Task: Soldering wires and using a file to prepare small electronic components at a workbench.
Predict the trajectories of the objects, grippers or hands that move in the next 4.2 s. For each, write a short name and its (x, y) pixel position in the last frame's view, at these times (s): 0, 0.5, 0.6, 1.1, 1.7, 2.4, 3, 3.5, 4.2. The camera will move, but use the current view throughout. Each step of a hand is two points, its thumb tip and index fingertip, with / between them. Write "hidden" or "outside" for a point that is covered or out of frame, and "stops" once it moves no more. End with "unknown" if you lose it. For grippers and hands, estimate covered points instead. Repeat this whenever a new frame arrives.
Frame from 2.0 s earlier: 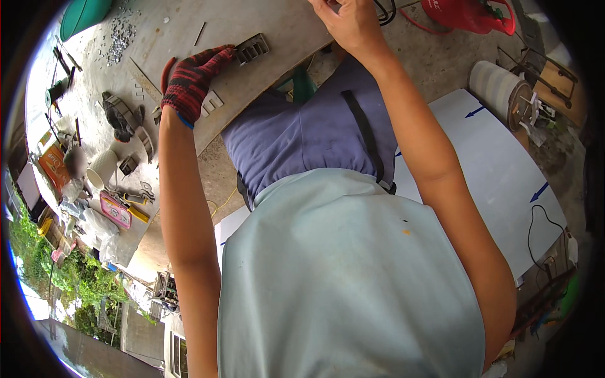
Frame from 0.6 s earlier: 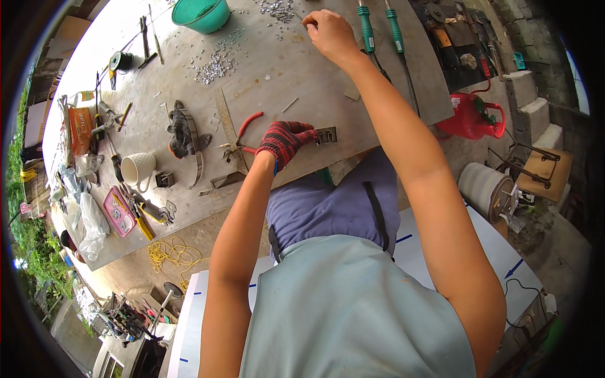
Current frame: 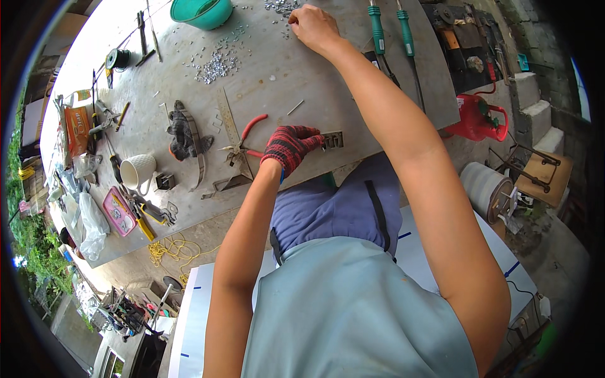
small metal letter-shaped workpiece: (332, 141) (332, 137) (329, 137) (325, 135) (320, 130) (319, 129) (323, 128) (324, 136) (326, 135)
left hand: (322, 139)/(316, 133) (318, 137)/(313, 130) (317, 136)/(312, 130) (312, 135)/(308, 129) (310, 127)/(304, 122) (310, 125)/(307, 124) (313, 125)/(306, 120) (314, 133)/(308, 129) (314, 133)/(309, 127)
right hand: (295, 23)/(292, 22) (290, 10)/(292, 14) (290, 16)/(293, 19) (318, 60)/(315, 56) (334, 135)/(334, 129) (326, 128)/(325, 123) (384, 111)/(382, 104) (429, 49)/(427, 43) (389, 26)/(393, 24)

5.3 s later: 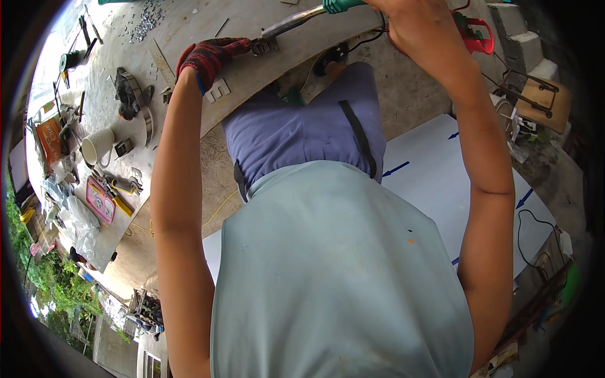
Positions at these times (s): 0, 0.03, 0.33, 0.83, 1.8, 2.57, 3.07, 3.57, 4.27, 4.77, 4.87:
green-handled soldering iron: (333, 5) (332, 5) (325, 10) (317, 15) (321, 20) (316, 22) (319, 22) (318, 24) (300, 26) (314, 23) (315, 23)
right hand: outside outside (362, 2)/outside (357, 9)/outside (374, 10)/outside (368, 8)/outside (366, 13)/(351, 1) (363, 13)/(350, 4) stops

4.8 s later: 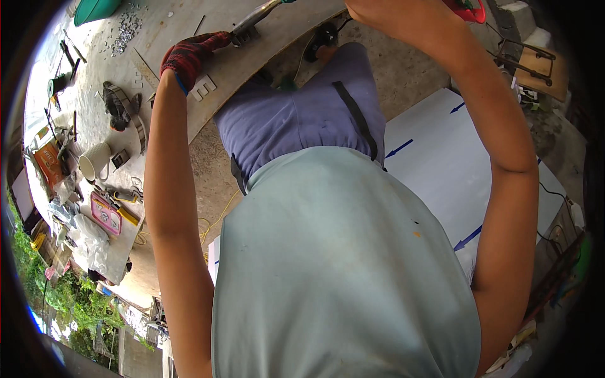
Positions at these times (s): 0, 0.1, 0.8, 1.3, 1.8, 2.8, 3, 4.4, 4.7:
green-handled soldering iron: (282, 2) (283, 1) (275, 0) (278, 1) (281, 2) outside outside outside outside
left hand: (222, 37)/(223, 37) (221, 38)/(223, 38) (222, 38)/(222, 38) (222, 38)/(222, 37) (223, 37)/(224, 36) (223, 37)/(224, 37) (223, 37)/(223, 37) (242, 69)/(212, 37) (250, 66)/(219, 39)

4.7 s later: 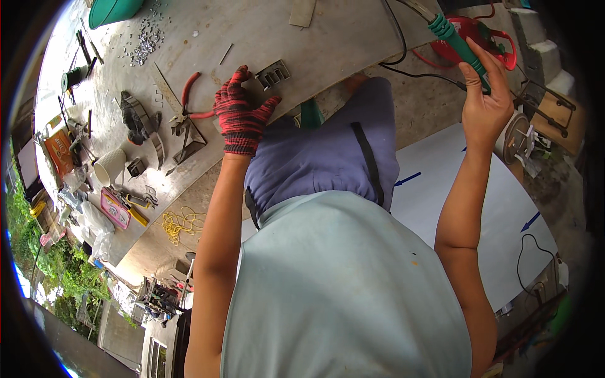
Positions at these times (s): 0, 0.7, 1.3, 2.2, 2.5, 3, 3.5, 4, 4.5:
green-handled soldering iron: (448, 35) (440, 9) outside outside stops
left hand: (276, 100)/(247, 68) (277, 102)/(249, 79) (276, 101)/(249, 77) (282, 98)/(255, 74) (283, 98)/(255, 75) (285, 98)/(259, 74) (286, 97)/(261, 74) (287, 94)/(260, 68) (285, 94)/(257, 69)
right hand: (463, 60)/(469, 41) (449, 32)/(456, 15) outside outside outside outside outside outside (271, 2)/(272, 3)

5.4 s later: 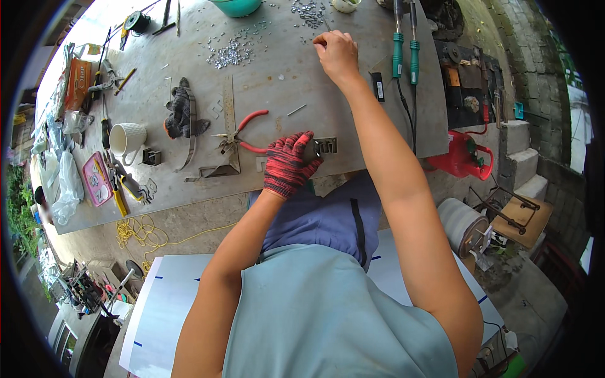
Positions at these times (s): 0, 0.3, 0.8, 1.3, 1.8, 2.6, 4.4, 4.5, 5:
left hand: (318, 162)/(310, 133) (319, 164)/(311, 135) (320, 161)/(312, 134) (316, 154)/(312, 131) (316, 156)/(311, 132) (319, 160)/(323, 135) (308, 158)/(303, 137) stops
right hand: (317, 44)/(316, 42) (302, 41)/(308, 39) (305, 34)/(310, 36) (333, 138)/(333, 133) (326, 141)/(325, 139) (366, 144)/(359, 139) (351, 157)/(344, 148) (347, 157)/(340, 147) (344, 154)/(340, 144)

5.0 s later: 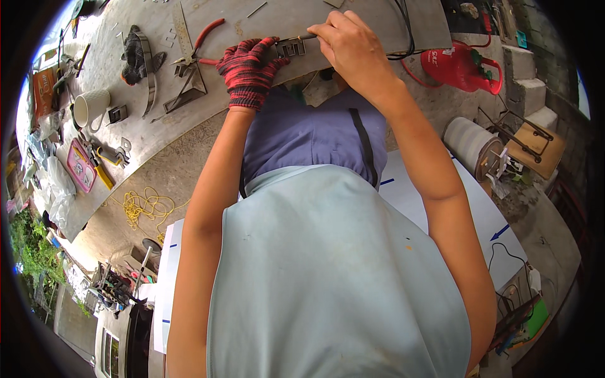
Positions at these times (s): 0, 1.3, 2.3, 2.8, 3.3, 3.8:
small metal letter-shaped workpiece: (290, 48) (291, 50) (290, 50) (291, 47) (290, 54) (276, 62)
small orange and black handled file: (310, 37) (302, 34) (301, 35) (307, 31) outside outside
left hand: (284, 62)/(273, 39) (283, 63)/(274, 42) (284, 63)/(275, 40) (284, 63)/(274, 41) (283, 70)/(274, 46) (268, 80)/(261, 52)
right hand: (321, 41)/(313, 30) (324, 32)/(309, 29) (321, 34)/(309, 31) (332, 27)/(314, 24) outside outside

